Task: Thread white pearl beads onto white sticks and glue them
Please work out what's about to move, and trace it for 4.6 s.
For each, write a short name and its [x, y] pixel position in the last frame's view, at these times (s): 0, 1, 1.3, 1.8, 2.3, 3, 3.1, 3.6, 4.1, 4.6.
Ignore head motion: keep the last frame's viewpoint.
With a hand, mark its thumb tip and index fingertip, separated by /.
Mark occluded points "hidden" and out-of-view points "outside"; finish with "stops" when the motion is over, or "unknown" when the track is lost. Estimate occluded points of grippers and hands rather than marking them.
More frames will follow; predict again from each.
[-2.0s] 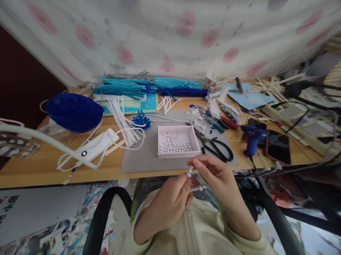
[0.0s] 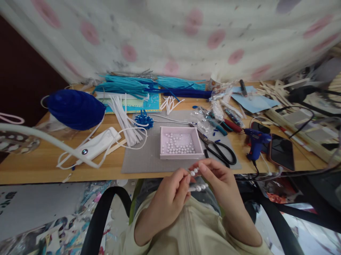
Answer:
white sticks with pearl beads: [193, 181] [185, 174] [185, 174] [184, 173] [182, 170] [178, 168] [178, 168] [177, 166] [183, 173] [186, 172]
blue hot glue gun: [257, 141] [257, 141] [257, 141] [257, 141] [257, 141] [257, 141] [257, 141] [257, 141] [257, 157] [256, 185]
left hand: [190, 175]/[189, 188] [190, 174]/[191, 179] [190, 174]/[189, 180] [183, 168]/[189, 180] [186, 169]/[184, 177] [184, 166]/[182, 174] [182, 166]/[182, 174] [178, 166]/[182, 172] [181, 168]/[185, 168] [180, 174]/[183, 178]
right hand: [198, 164]/[194, 169] [200, 171]/[197, 171] [199, 172]/[197, 172] [198, 164]/[197, 170] [202, 161]/[195, 170] [192, 165]/[191, 169] [192, 164]/[190, 169] [260, 148]/[259, 159] unknown

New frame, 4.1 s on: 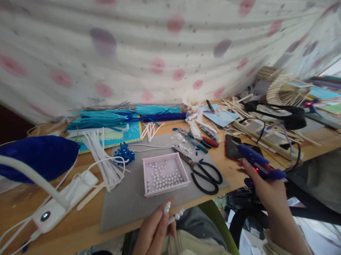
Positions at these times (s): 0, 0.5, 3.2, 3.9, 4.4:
white sticks with pearl beads: [171, 214] [172, 216] [156, 200] [152, 201] [155, 201]
blue hot glue gun: [234, 175] [239, 217] [229, 155] [230, 158] [230, 158]
left hand: [167, 209]/[173, 204] [166, 221]/[171, 226] [151, 204]/[153, 205] [147, 203]/[149, 205] [148, 201]/[152, 204]

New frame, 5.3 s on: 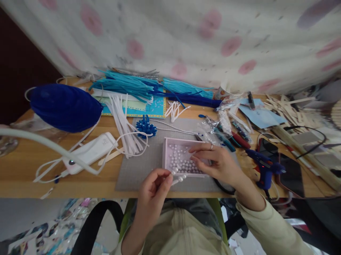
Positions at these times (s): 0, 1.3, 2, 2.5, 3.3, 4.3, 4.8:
white sticks with pearl beads: [175, 178] [173, 172] [186, 177] [185, 178] [185, 178] [184, 182] [183, 180]
left hand: [172, 175]/[172, 178] [169, 167]/[167, 171] [177, 180]/[182, 180] [178, 179]/[183, 180] [177, 180]/[183, 180] [179, 178]/[182, 181] [180, 173]/[181, 175]
right hand: [194, 159]/[191, 163] [191, 149]/[195, 157] [196, 172]/[197, 165] [194, 175]/[194, 167] [224, 180]/[195, 173] [240, 166]/[236, 182] [225, 169]/[216, 179]

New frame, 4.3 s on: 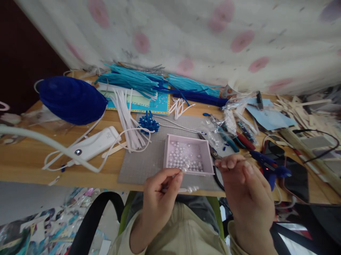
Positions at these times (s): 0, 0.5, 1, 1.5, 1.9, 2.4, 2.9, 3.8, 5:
white sticks with pearl beads: [185, 179] [184, 177] [181, 171] [177, 179] [183, 191] [181, 199] [179, 200] [199, 212] [217, 212]
left hand: [180, 175]/[183, 178] [181, 170]/[182, 172] [181, 163]/[177, 162] [180, 169]/[178, 166] [185, 184]/[182, 181] [182, 184]/[177, 181] [183, 186]/[177, 180] [195, 202]/[194, 210] [209, 199]/[208, 213]
right hand: [244, 166]/[238, 182] [227, 168]/[218, 178] [338, 170]/[301, 169] unknown

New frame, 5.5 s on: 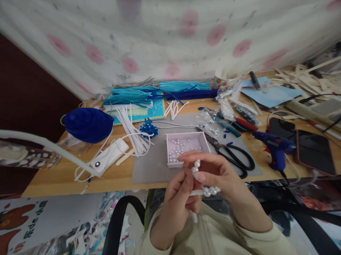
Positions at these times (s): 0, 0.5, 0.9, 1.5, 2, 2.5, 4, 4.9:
right hand: [197, 174]/[188, 162] [228, 156]/[197, 157] [230, 164]/[196, 158] [230, 163]/[197, 158] [228, 159]/[194, 157] [225, 154]/[202, 150] [204, 171]/[198, 166] [203, 171]/[199, 168]

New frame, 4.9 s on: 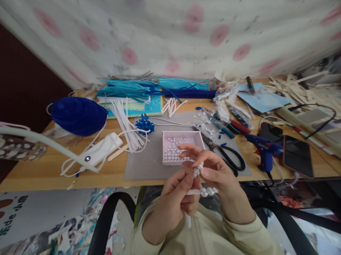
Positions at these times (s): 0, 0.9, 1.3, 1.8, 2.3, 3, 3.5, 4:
white sticks with pearl beads: [199, 182] [198, 182] [196, 182] [195, 180] [192, 181] [186, 187] [166, 172] [162, 173]
left hand: [193, 172]/[194, 188] [192, 171]/[192, 187] [192, 172]/[192, 188] [191, 171]/[192, 188] [188, 172]/[187, 184] [188, 180]/[184, 188] [172, 165]/[171, 167] [174, 166]/[167, 171]
right hand: [201, 170]/[196, 167] [225, 163]/[202, 163] [223, 161]/[198, 162] [221, 158]/[197, 160] [216, 151]/[210, 153] [252, 156]/[241, 150] [337, 162]/[307, 174] unknown

